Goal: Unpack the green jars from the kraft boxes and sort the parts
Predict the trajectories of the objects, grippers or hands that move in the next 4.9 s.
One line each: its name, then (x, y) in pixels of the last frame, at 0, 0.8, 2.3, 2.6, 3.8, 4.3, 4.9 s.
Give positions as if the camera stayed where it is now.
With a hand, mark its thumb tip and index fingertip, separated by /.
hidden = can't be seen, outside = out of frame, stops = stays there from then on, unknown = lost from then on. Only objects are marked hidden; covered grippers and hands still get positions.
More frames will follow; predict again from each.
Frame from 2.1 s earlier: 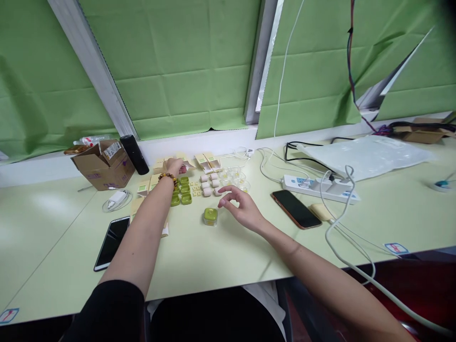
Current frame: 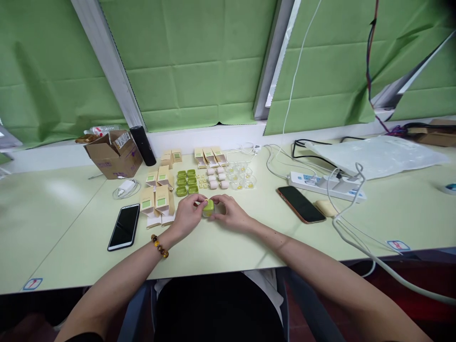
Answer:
green square jar lid: (208, 205) (207, 207) (197, 197) (198, 197) (196, 203) (201, 198) (199, 199)
clear plastic jar body: (208, 213) (211, 213) (241, 193) stops
left hand: (206, 201)/(208, 204) (204, 199)/(201, 203) (195, 190)/(191, 195) (196, 190)/(191, 195) (199, 199)/(196, 200) (203, 202)/(204, 192) (201, 201)/(204, 193)
right hand: (210, 217)/(210, 203) (211, 214)/(210, 201) (250, 192)/(249, 194) (248, 194)/(247, 194) (205, 207)/(198, 200) (205, 202)/(202, 195) (204, 202)/(199, 194)

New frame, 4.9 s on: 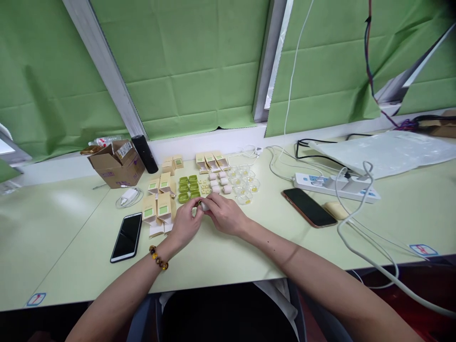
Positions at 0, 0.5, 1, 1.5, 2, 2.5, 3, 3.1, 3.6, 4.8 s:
white rounded jar insert: (205, 206) (209, 202) (225, 184) (226, 196) (228, 196) hidden hidden hidden hidden hidden
left hand: (203, 207)/(206, 200) (207, 210)/(205, 198) (204, 207)/(198, 195) (202, 207)/(197, 195) (203, 207)/(198, 195) (206, 209)/(202, 195) (205, 211)/(202, 192) (206, 210)/(202, 192) (204, 203)/(200, 204) (204, 204)/(202, 201)
right hand: (206, 209)/(200, 201) (210, 206)/(203, 199) (224, 188)/(223, 181) (230, 198)/(228, 194) (231, 199)/(228, 191) (217, 201)/(213, 192) (209, 210)/(202, 192) (209, 209)/(203, 191) (209, 212)/(208, 196) (204, 212)/(202, 197)

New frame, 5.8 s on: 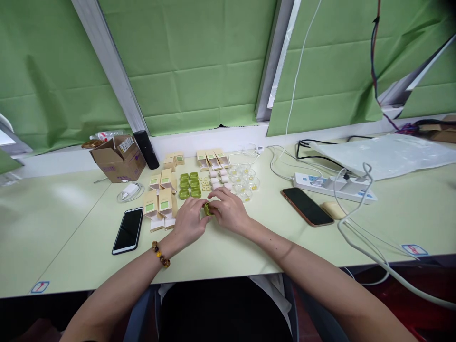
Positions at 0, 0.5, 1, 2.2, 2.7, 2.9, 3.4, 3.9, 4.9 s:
green square jar lid: (207, 208) (206, 208) (199, 205) stops
left hand: (209, 216)/(210, 204) (206, 215)/(205, 207) (198, 211)/(194, 208) (195, 211)/(194, 209) (194, 211)/(194, 207) (196, 211)/(195, 205) (180, 167)/(179, 161) (181, 164)/(178, 154) (183, 164)/(182, 155)
right hand: (214, 207)/(211, 211) (212, 203)/(209, 206) (217, 195)/(216, 196) (217, 191)/(216, 194) (218, 221)/(224, 223) (219, 221)/(224, 224) (219, 221)/(224, 223) stops

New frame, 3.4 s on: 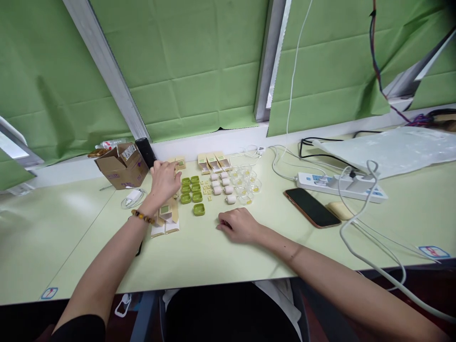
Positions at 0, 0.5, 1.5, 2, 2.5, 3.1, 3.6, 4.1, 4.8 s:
small kraft box with green label: (180, 163) (180, 163) (183, 164) (200, 168) (222, 221) (218, 217) (215, 216) (212, 214) (214, 211)
left hand: (179, 172)/(179, 166) (182, 168)/(179, 159) (184, 168)/(183, 160) (198, 172)/(193, 158) (218, 230)/(218, 206) (220, 232)/(212, 208) (214, 225)/(210, 210) (206, 219)/(210, 208) (206, 218)/(215, 213)
right hand: (220, 225)/(226, 227) (219, 226)/(224, 227) (218, 227)/(222, 226) (227, 209)/(228, 212) (233, 203)/(232, 206) (221, 229)/(213, 202) (212, 225)/(209, 202) (216, 222)/(210, 199) (219, 225)/(215, 197)

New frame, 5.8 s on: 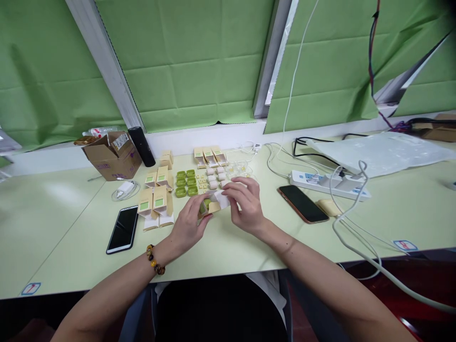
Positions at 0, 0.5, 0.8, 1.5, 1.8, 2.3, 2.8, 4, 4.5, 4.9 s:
small kraft box with green label: (212, 204) (210, 205) (210, 203) (194, 190) (188, 188) (198, 185) (214, 175) (211, 182) stops
clear jar with green lid: hidden hidden hidden (228, 190) (217, 210) (216, 217) stops
left hand: (210, 214)/(210, 195) (204, 212)/(209, 192) (201, 212)/(216, 197) (195, 199)/(189, 178) (189, 188)/(183, 177) (187, 185)/(199, 185) (202, 192)/(196, 174) (205, 206)/(196, 186) (199, 196)/(197, 189) (216, 211)/(201, 189)
right hand: (229, 200)/(220, 195) (219, 206)/(213, 206) (214, 205)/(214, 211) (234, 184)/(235, 187) (222, 203)/(220, 207) (214, 198)/(211, 192) (216, 183)/(214, 182) (214, 189)/(210, 187) (212, 192)/(209, 187) (212, 192)/(214, 187)

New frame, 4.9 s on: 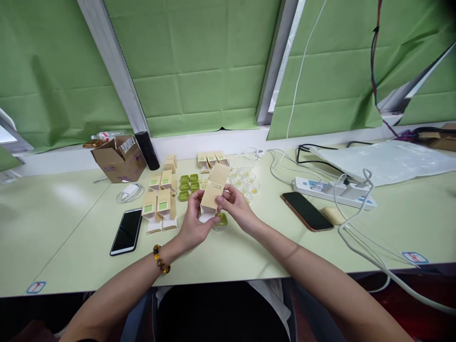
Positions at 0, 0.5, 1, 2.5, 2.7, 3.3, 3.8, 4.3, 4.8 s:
small kraft box with green label: (214, 189) (213, 190) (215, 195) (206, 194) (210, 197) (219, 194) (184, 155) (190, 160) (195, 161)
left hand: (219, 216)/(205, 193) (205, 209)/(211, 192) (210, 215)/(198, 188) (206, 196)/(206, 193) (208, 198)/(207, 193) (214, 202)/(213, 202) (182, 159)/(181, 163) (192, 162)/(190, 162) (195, 156)/(191, 158)
right hand: (216, 196)/(217, 191) (223, 195)/(218, 189) (226, 191)/(218, 186) (214, 203)/(210, 189) (215, 202)/(211, 195) (223, 190)/(222, 186) (232, 188)/(232, 182) (231, 197)/(230, 193) (228, 199)/(227, 194)

